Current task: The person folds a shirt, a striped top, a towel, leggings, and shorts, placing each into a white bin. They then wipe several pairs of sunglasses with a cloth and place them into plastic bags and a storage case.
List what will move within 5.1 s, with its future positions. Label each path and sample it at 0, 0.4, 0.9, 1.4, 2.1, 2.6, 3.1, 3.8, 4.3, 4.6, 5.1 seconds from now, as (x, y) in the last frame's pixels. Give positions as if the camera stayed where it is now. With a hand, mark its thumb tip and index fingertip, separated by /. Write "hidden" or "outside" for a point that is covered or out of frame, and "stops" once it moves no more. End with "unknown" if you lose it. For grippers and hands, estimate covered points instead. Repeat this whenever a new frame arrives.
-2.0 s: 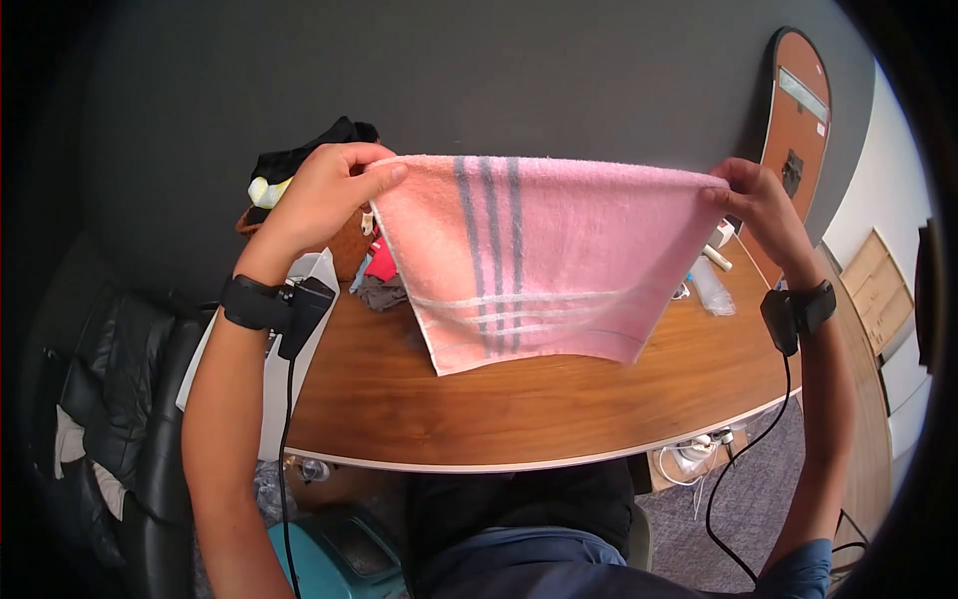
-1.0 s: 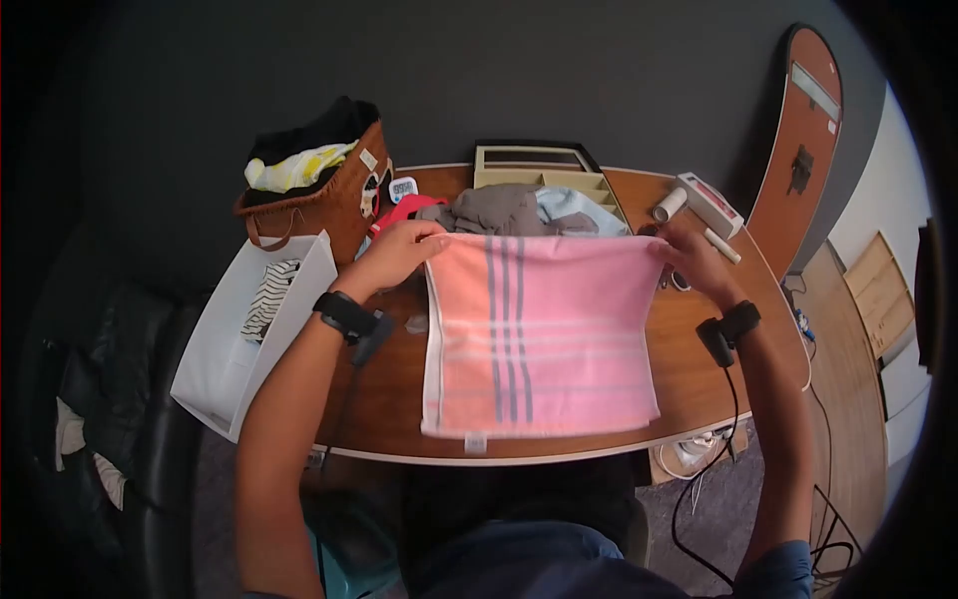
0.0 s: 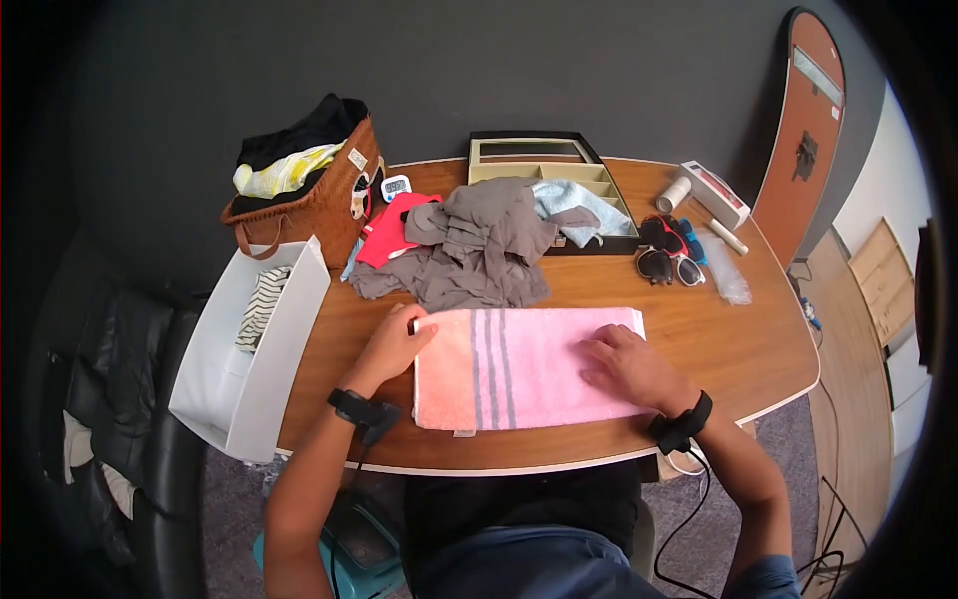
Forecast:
pink and orange striped towel: (528, 368) (519, 358) (534, 355) (568, 355) (587, 347) (575, 346) (349, 321) (221, 390) (221, 372) (207, 363) (222, 364)
left hand: (435, 328)/(423, 321) (416, 308)/(408, 305) (434, 330)/(429, 311) (524, 314)/(520, 303) (545, 356)/(523, 345) (547, 348)/(548, 321) (370, 318)/(366, 257) (210, 403)/(219, 390) (229, 375)/(215, 355) (250, 394)/(239, 369) (238, 376)/(233, 351)
right hand: (590, 377)/(581, 349) (550, 392)/(539, 364) (559, 379)/(554, 364) (564, 372)/(555, 356) (600, 347)/(612, 318) (607, 338)/(603, 306) (589, 357)/(582, 341) (582, 353)/(575, 345) (577, 362)/(572, 351) stops

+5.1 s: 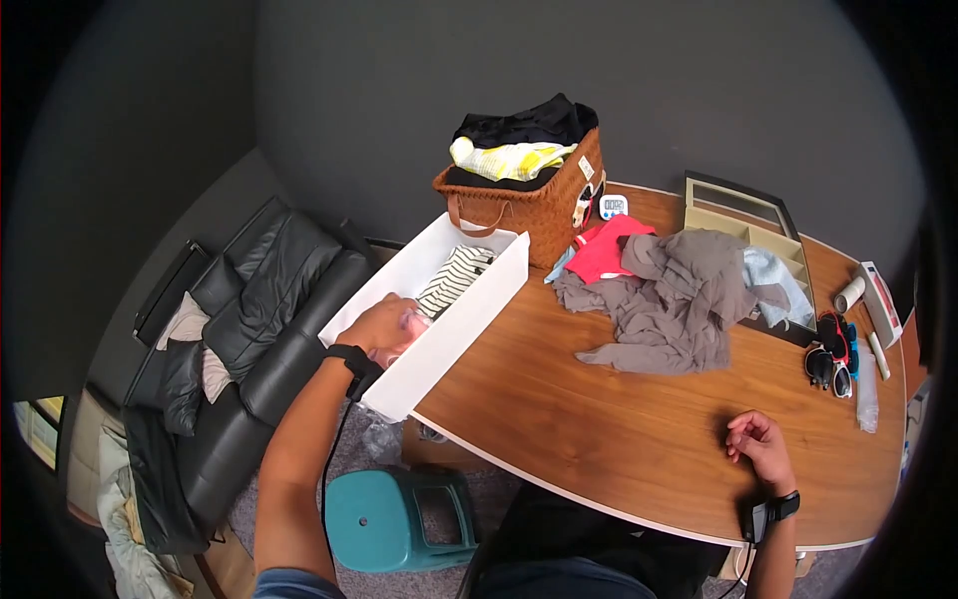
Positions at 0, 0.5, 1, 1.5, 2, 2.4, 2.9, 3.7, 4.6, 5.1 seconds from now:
pink and orange striped towel: (410, 326) (402, 345) stops
gray leggings: (705, 261) (705, 261) (705, 261) (705, 261) (705, 259) (696, 223) (733, 318) (666, 405) (651, 396) (663, 398)
left hand: (412, 338)/(413, 313) (427, 342)/(431, 344) (442, 289)/(448, 270) (677, 391)/(681, 377) (700, 270)/(702, 247) (710, 190)/(706, 182) (797, 245)/(803, 226) (598, 260)/(609, 249) (551, 296)/(556, 291) (573, 319)/(571, 304)
right hand: (734, 440)/(733, 428) (735, 438)/(734, 428) (736, 434)/(727, 430) (736, 439)/(727, 436) (735, 440)/(726, 432) (734, 441)/(727, 425) (732, 453)/(752, 381) (743, 439)/(736, 423) (743, 431)/(750, 404) (770, 424)/(786, 385)

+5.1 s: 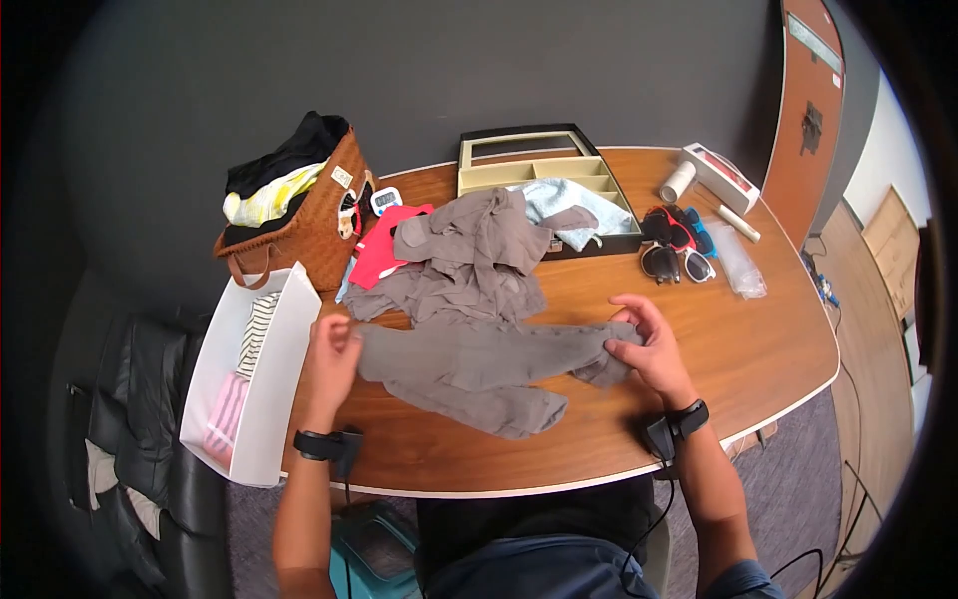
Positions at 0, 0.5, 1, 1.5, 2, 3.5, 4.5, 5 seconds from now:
gray leggings: (491, 364) (633, 402) (590, 396) (581, 391) (553, 377) (580, 393) stops
left hand: (351, 333)/(345, 320) (563, 441)/(577, 398) (452, 420)/(457, 414) (415, 433)/(431, 407) (376, 394)/(385, 376) (435, 424)/(431, 391) (380, 404)/(370, 392) (373, 401)/(369, 394)
right hand: (605, 351)/(608, 305) (713, 338)/(696, 245) (805, 293)/(794, 249) (832, 280)/(820, 251) (803, 312)/(798, 289) (818, 331)/(819, 314) (817, 334)/(819, 317) (825, 325)/(828, 305)

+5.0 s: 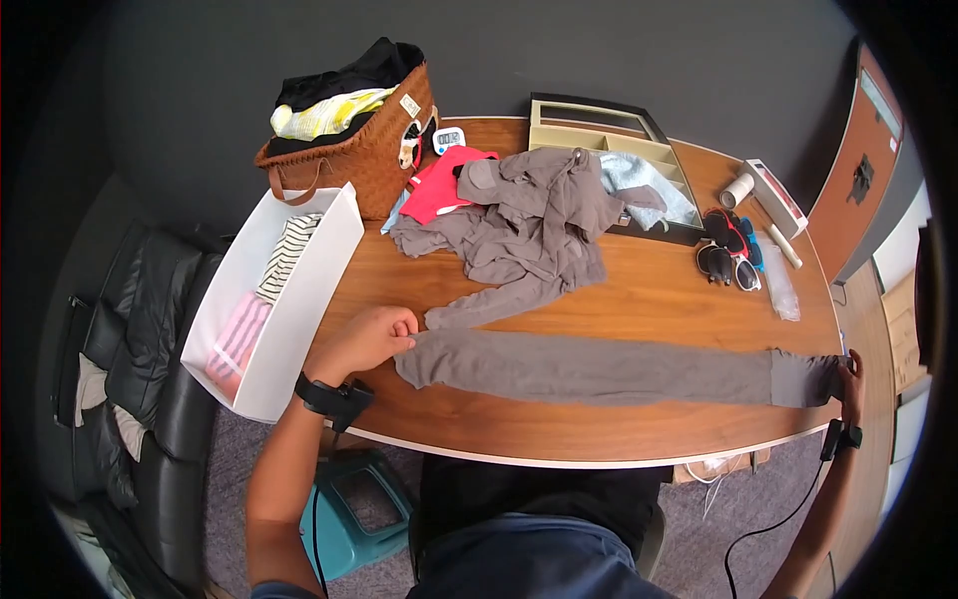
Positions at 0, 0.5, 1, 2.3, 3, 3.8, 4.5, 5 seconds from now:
gray leggings: (617, 370) (633, 371) (653, 372) (586, 350) (646, 378) (612, 377) (557, 399) (550, 408)
left hand: (412, 343)/(408, 335) (446, 358)/(448, 344) (592, 372)/(604, 346) (471, 342)/(475, 313) (508, 371)/(516, 344) (559, 385)/(566, 372) (513, 368)/(516, 357) (536, 394)/(526, 335)
right hand: (842, 367)/(848, 349) (855, 354)/(858, 335) (745, 339)/(746, 264) (720, 343)/(722, 320) (769, 325)/(772, 283) (664, 378)/(682, 375) (616, 362)/(630, 345) (570, 402)/(580, 381)

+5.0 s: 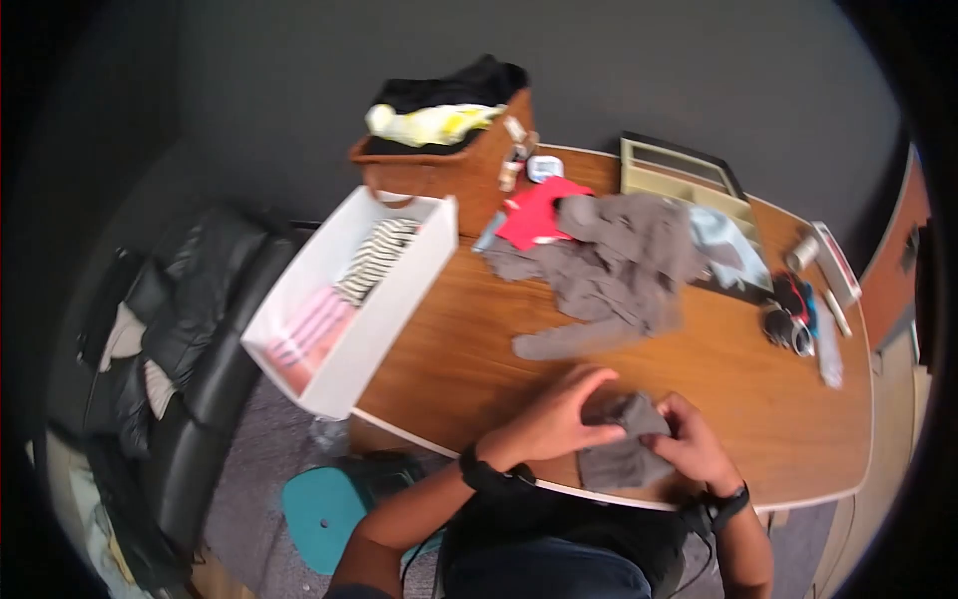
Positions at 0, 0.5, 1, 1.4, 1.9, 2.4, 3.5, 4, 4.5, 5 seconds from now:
gray leggings: (624, 446) (530, 400) (364, 237) (400, 238) (395, 247) (393, 272) hidden (397, 245) stops
gray-brown leggings: (641, 247) (641, 247) (641, 247) (641, 247) (641, 247) (641, 247) (641, 247) (649, 246) (638, 217) (640, 272)
left hand: (616, 432)/(615, 375) (527, 387)/(526, 347) (357, 219)/(362, 217) (416, 234)/(415, 229) (410, 233)/(396, 235) (429, 241)/(430, 246) (438, 233)/(439, 233) (671, 226)/(656, 211) (639, 152)/(631, 152) (719, 179)/(716, 176)
right hand: (643, 443)/(655, 424) (602, 414)/(600, 378) (603, 405)/(594, 388) (602, 408)/(592, 392) (597, 408)/(590, 398) (598, 408)/(591, 399) (599, 406)/(583, 402) (599, 409)/(583, 409) (601, 404)/(589, 399) (637, 368)/(642, 328)

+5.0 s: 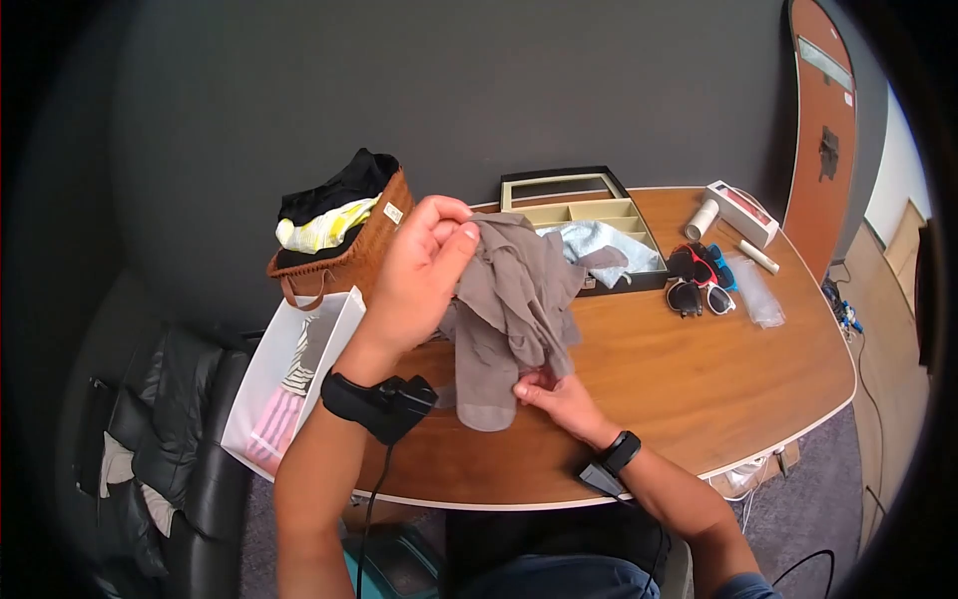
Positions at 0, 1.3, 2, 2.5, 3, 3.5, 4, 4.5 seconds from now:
gray-brown leggings: (506, 307) (545, 361) (552, 353) (569, 316) (673, 251) (609, 318) (602, 399) (574, 411)
left hand: (474, 228)/(474, 225) (542, 368)/(543, 341) (532, 386)/(539, 366) (478, 363)/(486, 364) (608, 396)/(605, 349) (411, 360)/(419, 348) (390, 392)/(394, 388) (388, 422)/(387, 409)
right hand: (517, 389)/(521, 353) (561, 345)/(559, 339) (564, 312)/(564, 330) (741, 147)/(716, 147) (732, 89)/(701, 74) (877, 217)/(861, 208) (825, 327)/(816, 329) (814, 353)/(809, 351)

